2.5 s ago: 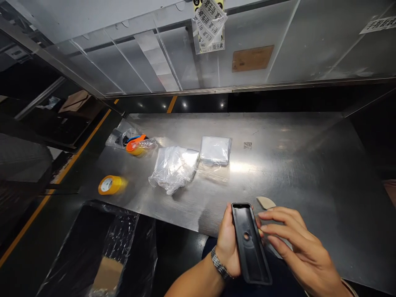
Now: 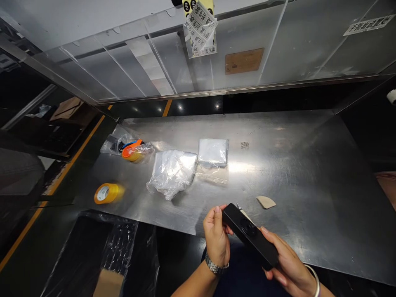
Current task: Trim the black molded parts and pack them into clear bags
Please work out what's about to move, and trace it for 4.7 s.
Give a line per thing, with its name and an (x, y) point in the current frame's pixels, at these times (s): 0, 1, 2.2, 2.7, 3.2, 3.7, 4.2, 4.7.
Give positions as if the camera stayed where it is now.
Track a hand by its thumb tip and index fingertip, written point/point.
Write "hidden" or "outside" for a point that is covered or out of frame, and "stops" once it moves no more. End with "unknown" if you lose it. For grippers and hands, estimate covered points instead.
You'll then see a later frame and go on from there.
black molded plastic part: (251, 236) (246, 232) (226, 214) hidden hidden hidden (215, 206) (215, 206)
small clear plastic bag: hidden hidden hidden hidden hidden (181, 176) (190, 188) (207, 191)
left hand: (218, 205)/(227, 207) (237, 224)/(242, 218) (220, 204)/(221, 197) unknown
right hand: (258, 229)/(249, 233) (257, 234)/(250, 224) (230, 227)/(236, 207) (202, 189)/(200, 188) (180, 177)/(182, 173) (180, 173)/(183, 174) (195, 183)/(196, 188) (216, 189)/(217, 192)

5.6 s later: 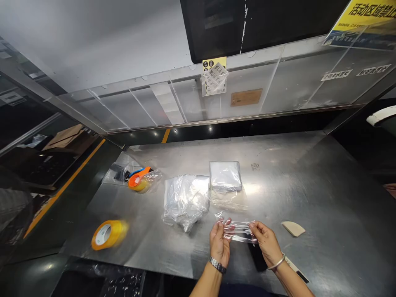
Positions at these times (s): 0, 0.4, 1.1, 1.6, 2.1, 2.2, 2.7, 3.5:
black molded plastic part: (258, 257) (258, 257) (258, 257) (258, 257) (255, 254) (257, 266) (253, 259) (265, 255)
small clear plastic bag: (237, 230) (239, 228) (246, 230) (234, 232) (229, 227) (230, 229) (236, 227) (252, 240)
left hand: (222, 220)/(224, 219) (233, 231)/(230, 220) (234, 231)/(237, 239) (226, 234)/(231, 232) (224, 232)/(224, 232) (226, 232)/(225, 231) (237, 240)/(235, 237) (255, 249)/(259, 254)
right hand: (248, 221)/(250, 231) (236, 231)/(238, 238) (237, 236)/(243, 242) (235, 237)/(235, 234) (258, 255)/(263, 261) (258, 261)/(262, 267) (253, 255)/(252, 264) (258, 244)/(259, 247)

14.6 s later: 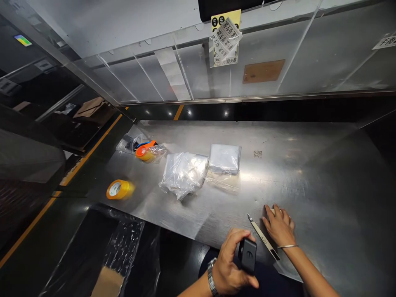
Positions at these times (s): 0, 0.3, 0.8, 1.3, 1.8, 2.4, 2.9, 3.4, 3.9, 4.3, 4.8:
black molded plastic part: (247, 256) (249, 251) (251, 245) (262, 268) (265, 271) (254, 254) (259, 260) (260, 265) (261, 265) (255, 261) (255, 263)
beige wedge-shaped pad: hidden hidden (275, 214) (271, 238) (272, 239) (268, 217) (276, 221) stops
left hand: (258, 292)/(249, 232) (268, 284)/(252, 229) (269, 261)/(247, 225) (247, 232)/(249, 226) (249, 238)/(249, 224) (268, 273)/(248, 230) (261, 264)/(255, 243) (256, 266)/(258, 251) (251, 264)/(258, 251) (275, 286)/(251, 240) (275, 289)/(250, 240)
right hand: (266, 216)/(266, 207) (277, 223)/(271, 207) (275, 216)/(276, 209) (277, 237)/(260, 225) (277, 237)/(262, 225) (265, 211)/(267, 208) (267, 263)/(255, 249) (260, 264)/(257, 255) (260, 264)/(257, 255) (266, 254)/(252, 244) (263, 251)/(254, 250)

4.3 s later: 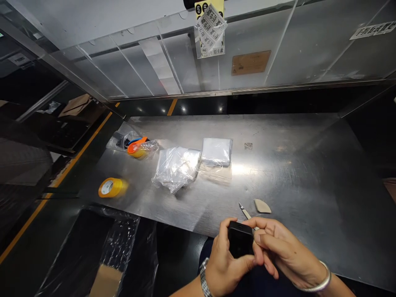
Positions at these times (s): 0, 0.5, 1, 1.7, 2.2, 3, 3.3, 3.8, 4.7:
black molded plastic part: (241, 240) (240, 242) (246, 261) (248, 275) (251, 281) (246, 247) (242, 240) (230, 232) (234, 235)
left hand: (257, 260)/(238, 222) (257, 262)/(237, 223) (259, 290)/(243, 240) outside/(248, 253) outside/(248, 261) (255, 263)/(239, 224) (241, 238)/(235, 211) (213, 206)/(228, 202) (218, 209)/(221, 200)
right hand: (249, 233)/(239, 226) (247, 230)/(240, 231) (254, 248)/(248, 250) (258, 261)/(256, 265) (260, 266)/(257, 267) (252, 227)/(254, 238) (253, 215)/(249, 212) (244, 232)/(240, 241) (252, 262)/(242, 251)

